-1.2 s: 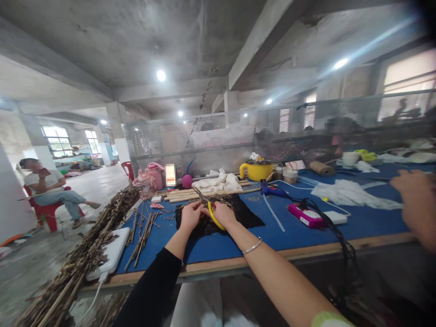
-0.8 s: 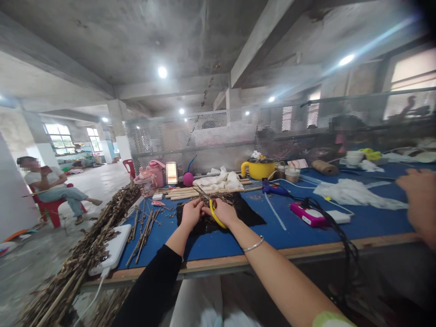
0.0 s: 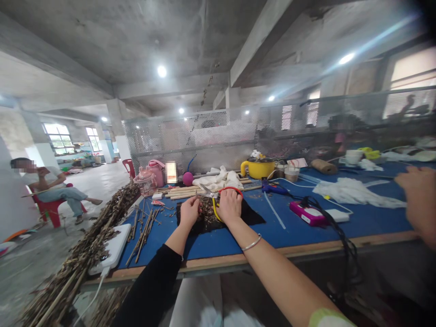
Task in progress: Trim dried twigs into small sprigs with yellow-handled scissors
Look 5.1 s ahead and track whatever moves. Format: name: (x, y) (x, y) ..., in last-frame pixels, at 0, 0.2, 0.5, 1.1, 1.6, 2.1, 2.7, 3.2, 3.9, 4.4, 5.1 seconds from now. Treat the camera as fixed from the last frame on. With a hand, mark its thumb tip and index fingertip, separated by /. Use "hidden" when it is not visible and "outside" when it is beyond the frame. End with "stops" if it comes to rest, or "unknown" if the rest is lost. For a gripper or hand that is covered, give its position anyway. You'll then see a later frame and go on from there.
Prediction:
yellow-handled scissors: (217, 200) (217, 200) (216, 199) (210, 207) stops
right hand: (214, 203)/(223, 195) (215, 203)/(224, 195) (211, 203)/(224, 194) (204, 212)/(213, 202) (203, 212)/(211, 203) (202, 210)/(212, 206) (203, 212)/(213, 203) (204, 211)/(213, 204) (202, 212)/(212, 205) (203, 210)/(213, 208) (203, 211)/(212, 204)

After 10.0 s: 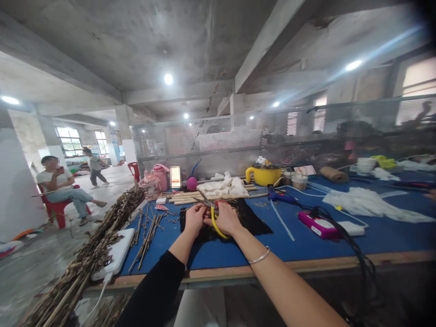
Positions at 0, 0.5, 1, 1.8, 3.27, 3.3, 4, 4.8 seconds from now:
right hand: (208, 220)/(217, 208) (207, 220)/(216, 211) (207, 221)/(216, 213) (209, 216)/(217, 216) (206, 218)/(215, 217) (206, 217)/(215, 217) (207, 219)/(215, 213) (206, 219)/(214, 211)

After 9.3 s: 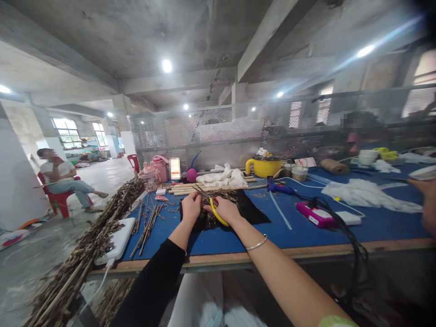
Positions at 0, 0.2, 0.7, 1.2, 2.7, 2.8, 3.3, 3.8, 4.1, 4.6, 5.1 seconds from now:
yellow-handled scissors: (212, 204) (213, 204) (212, 204) (216, 200) (247, 194) (246, 194) (244, 194) (244, 193) (243, 195) (241, 194) (235, 197)
long dried twig: hidden hidden hidden hidden hidden hidden hidden (216, 179) (214, 182) (216, 190) (212, 192)
left hand: (200, 195)/(203, 196) (200, 194)/(203, 196) (200, 195)/(204, 200) (201, 196)/(202, 196) (235, 204)/(233, 205) (233, 202)/(228, 203) (207, 197)/(207, 195) (204, 188)/(203, 190) (200, 186)/(199, 184) (201, 189)/(200, 191) (196, 185)/(196, 183)
right hand: (205, 206)/(215, 205) (205, 207)/(214, 205) (204, 208)/(215, 206) (207, 199)/(217, 208) (241, 186)/(241, 194) (241, 186)/(240, 194) (238, 189)/(238, 195) (237, 187)/(238, 196) (236, 188)/(238, 198) (234, 191)/(238, 199) (230, 197)/(233, 198)

